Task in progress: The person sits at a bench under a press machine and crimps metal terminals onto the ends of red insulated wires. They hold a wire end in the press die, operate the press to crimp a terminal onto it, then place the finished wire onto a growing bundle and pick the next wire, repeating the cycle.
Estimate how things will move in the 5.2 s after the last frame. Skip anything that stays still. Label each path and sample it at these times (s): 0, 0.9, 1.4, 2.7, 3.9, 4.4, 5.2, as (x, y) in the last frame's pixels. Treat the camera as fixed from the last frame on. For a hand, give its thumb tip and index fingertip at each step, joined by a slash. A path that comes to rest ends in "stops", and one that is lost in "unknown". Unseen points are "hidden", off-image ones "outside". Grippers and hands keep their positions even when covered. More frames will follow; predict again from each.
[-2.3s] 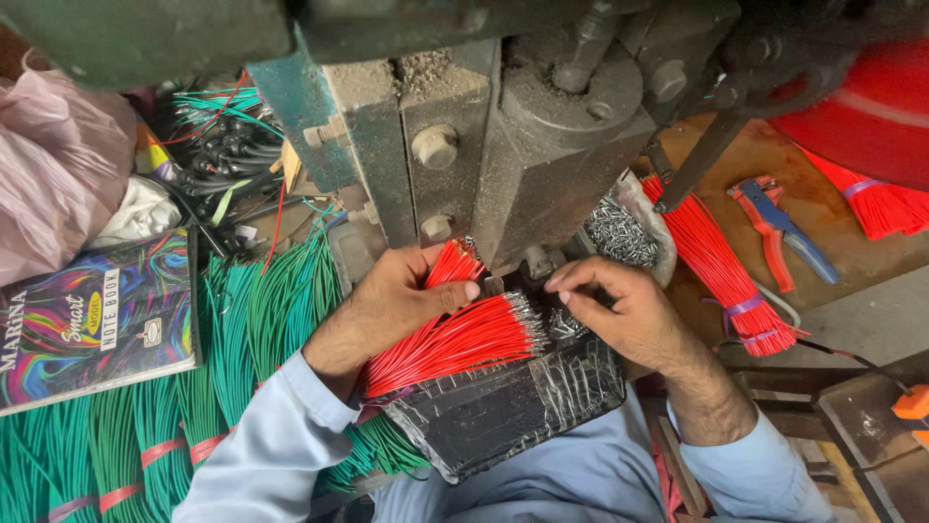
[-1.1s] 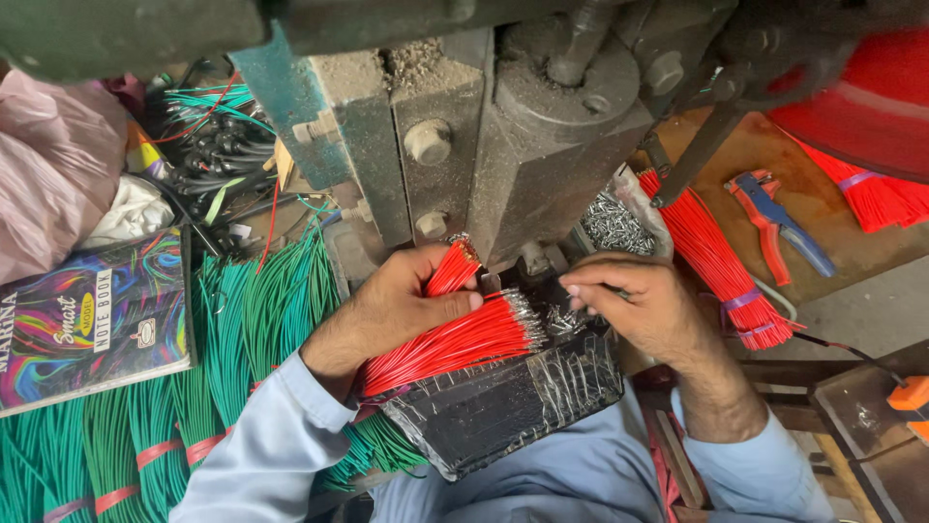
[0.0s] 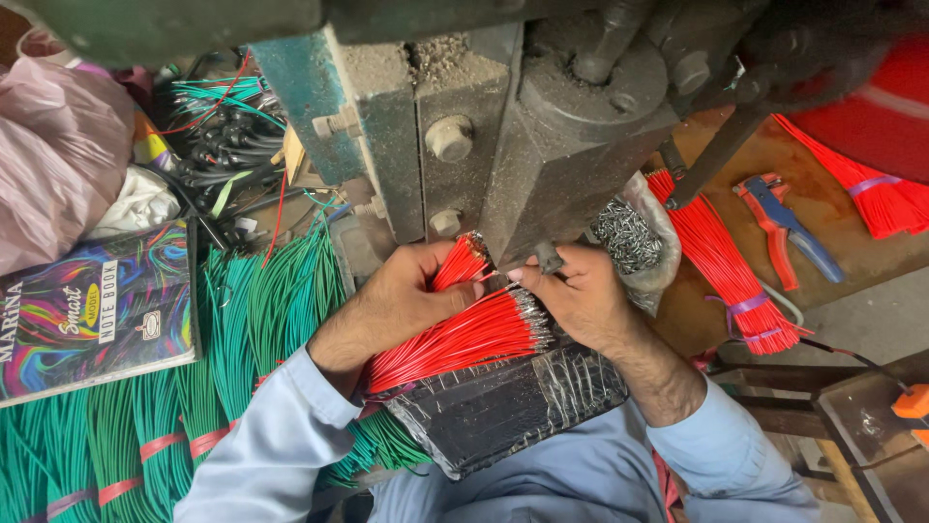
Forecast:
right hand: (517, 276)/(525, 273) (538, 295)/(528, 282) (570, 311)/(570, 299) (516, 279)/(513, 271) (569, 305)/(568, 293) (556, 269)/(547, 260) (522, 286)/(513, 274)

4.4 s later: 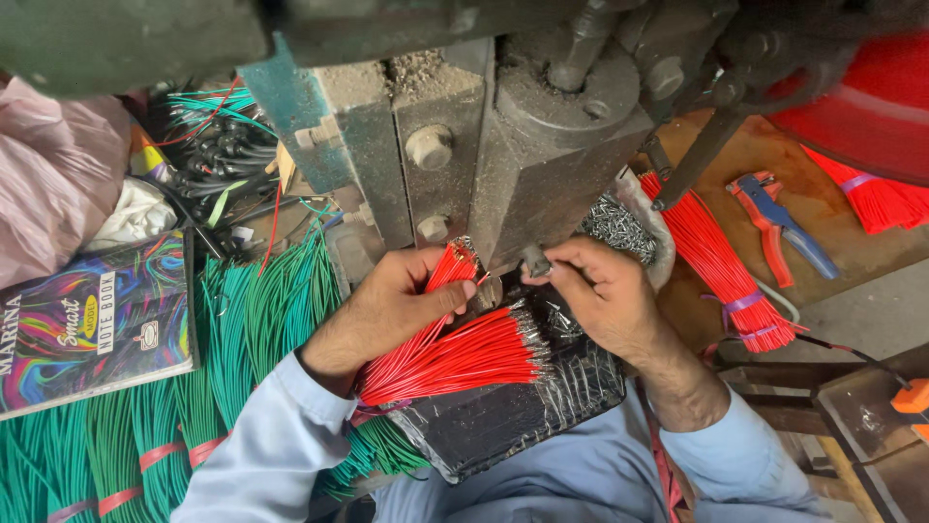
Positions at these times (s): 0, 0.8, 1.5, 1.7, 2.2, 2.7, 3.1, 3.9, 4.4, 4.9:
right hand: (552, 271)/(543, 262) (518, 289)/(509, 277) (547, 277)/(538, 272) (519, 276)/(515, 270) (511, 279)/(513, 274) (509, 275)/(512, 274) (508, 275)/(509, 268) (556, 325)/(554, 310) (536, 272)/(523, 269) (523, 278)/(523, 272)

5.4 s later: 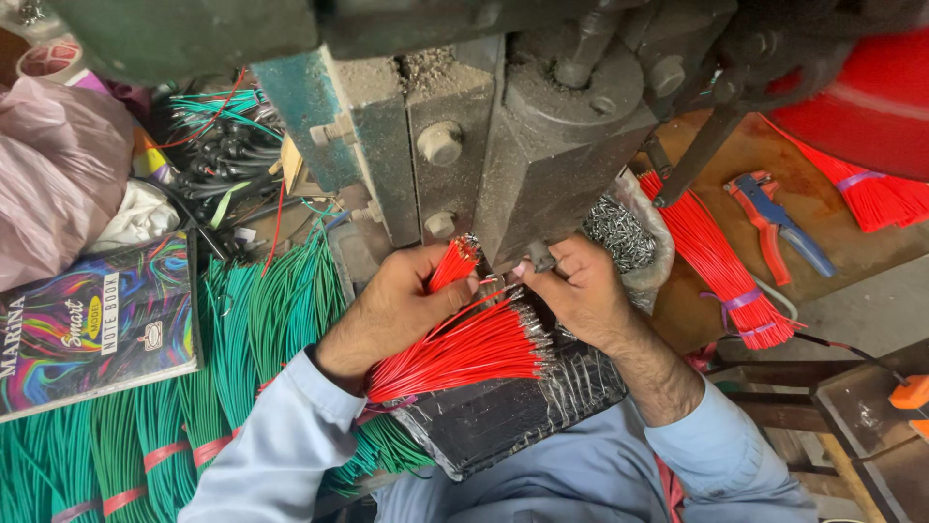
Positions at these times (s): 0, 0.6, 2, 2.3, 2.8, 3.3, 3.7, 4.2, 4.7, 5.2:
right hand: (528, 270)/(525, 254) (513, 279)/(518, 277) (529, 278)/(524, 266) (511, 280)/(517, 280) (515, 287)/(510, 278) (560, 308)/(558, 295) (522, 277)/(525, 274) (512, 278)/(515, 276) (515, 291)/(509, 282) (558, 312)/(566, 301)

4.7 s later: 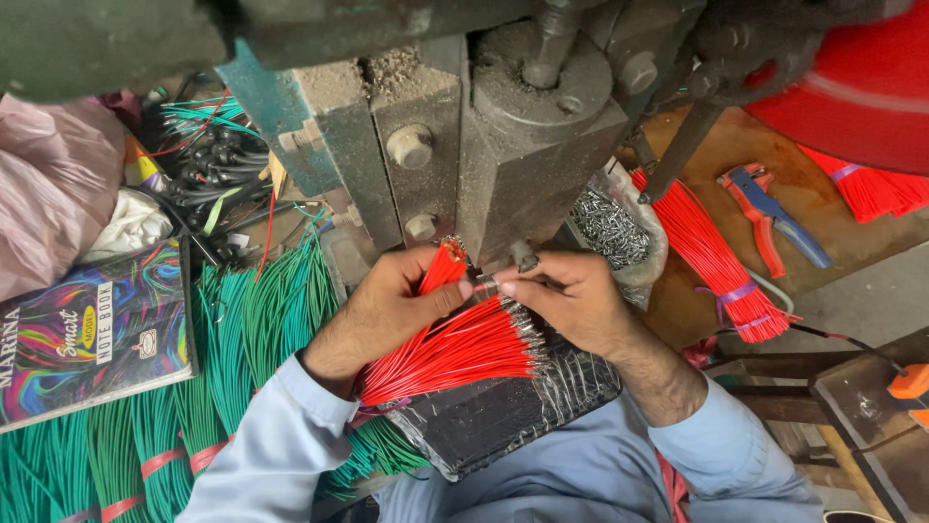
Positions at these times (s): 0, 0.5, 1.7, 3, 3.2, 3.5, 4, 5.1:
right hand: (510, 290)/(505, 281) (553, 310)/(562, 299) (504, 281)/(506, 277) (549, 272)/(544, 259) (519, 278)/(516, 269) (506, 278)/(512, 281) (509, 282)/(503, 276) (510, 275)/(517, 273)

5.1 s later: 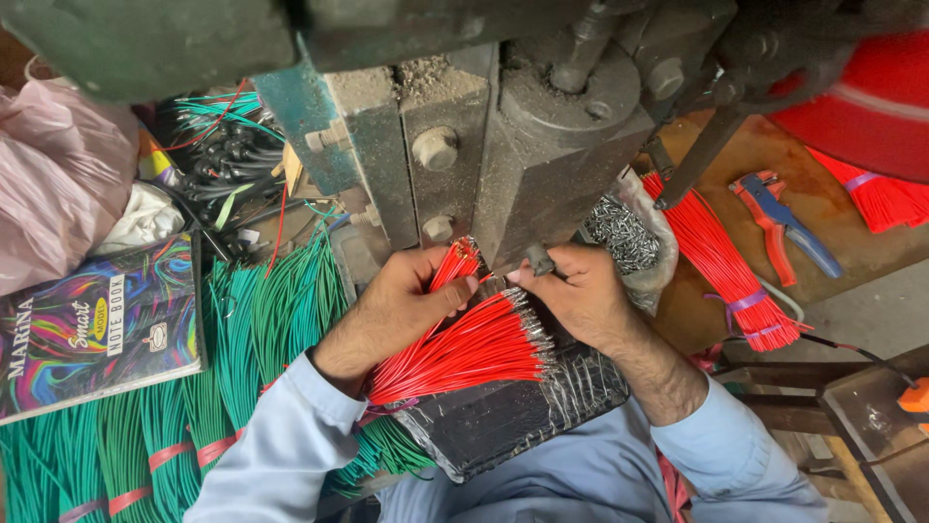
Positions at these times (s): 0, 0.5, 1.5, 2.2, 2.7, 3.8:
right hand: (518, 277)/(525, 275) (518, 276)/(511, 268) (563, 276)/(554, 265) (520, 272)/(514, 270) (568, 319)/(557, 305) (515, 280)/(512, 272)

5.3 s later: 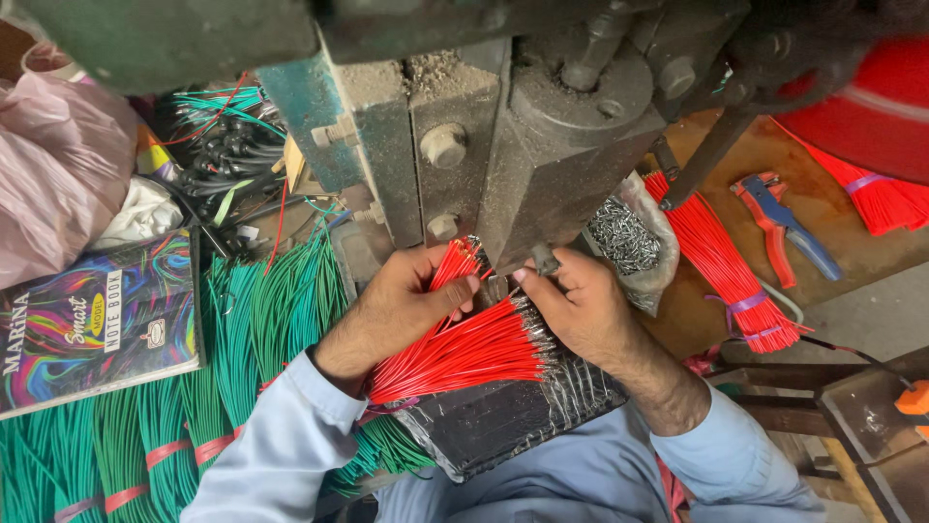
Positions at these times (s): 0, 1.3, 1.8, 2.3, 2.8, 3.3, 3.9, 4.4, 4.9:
left hand: (472, 287)/(478, 288) (474, 292)/(475, 288) (474, 283)/(476, 288) (473, 285)/(465, 295) (476, 296)/(480, 293) (473, 287)/(476, 290) (471, 284)/(477, 288) (478, 305)/(470, 291) (470, 293)/(478, 285)
right hand: (522, 278)/(523, 277) (568, 320)/(572, 308) (546, 275)/(536, 271) (520, 271)/(516, 270) (571, 309)/(563, 295) (549, 279)/(541, 275) (512, 278)/(522, 283) (543, 295)/(533, 284) (623, 253)/(616, 239)

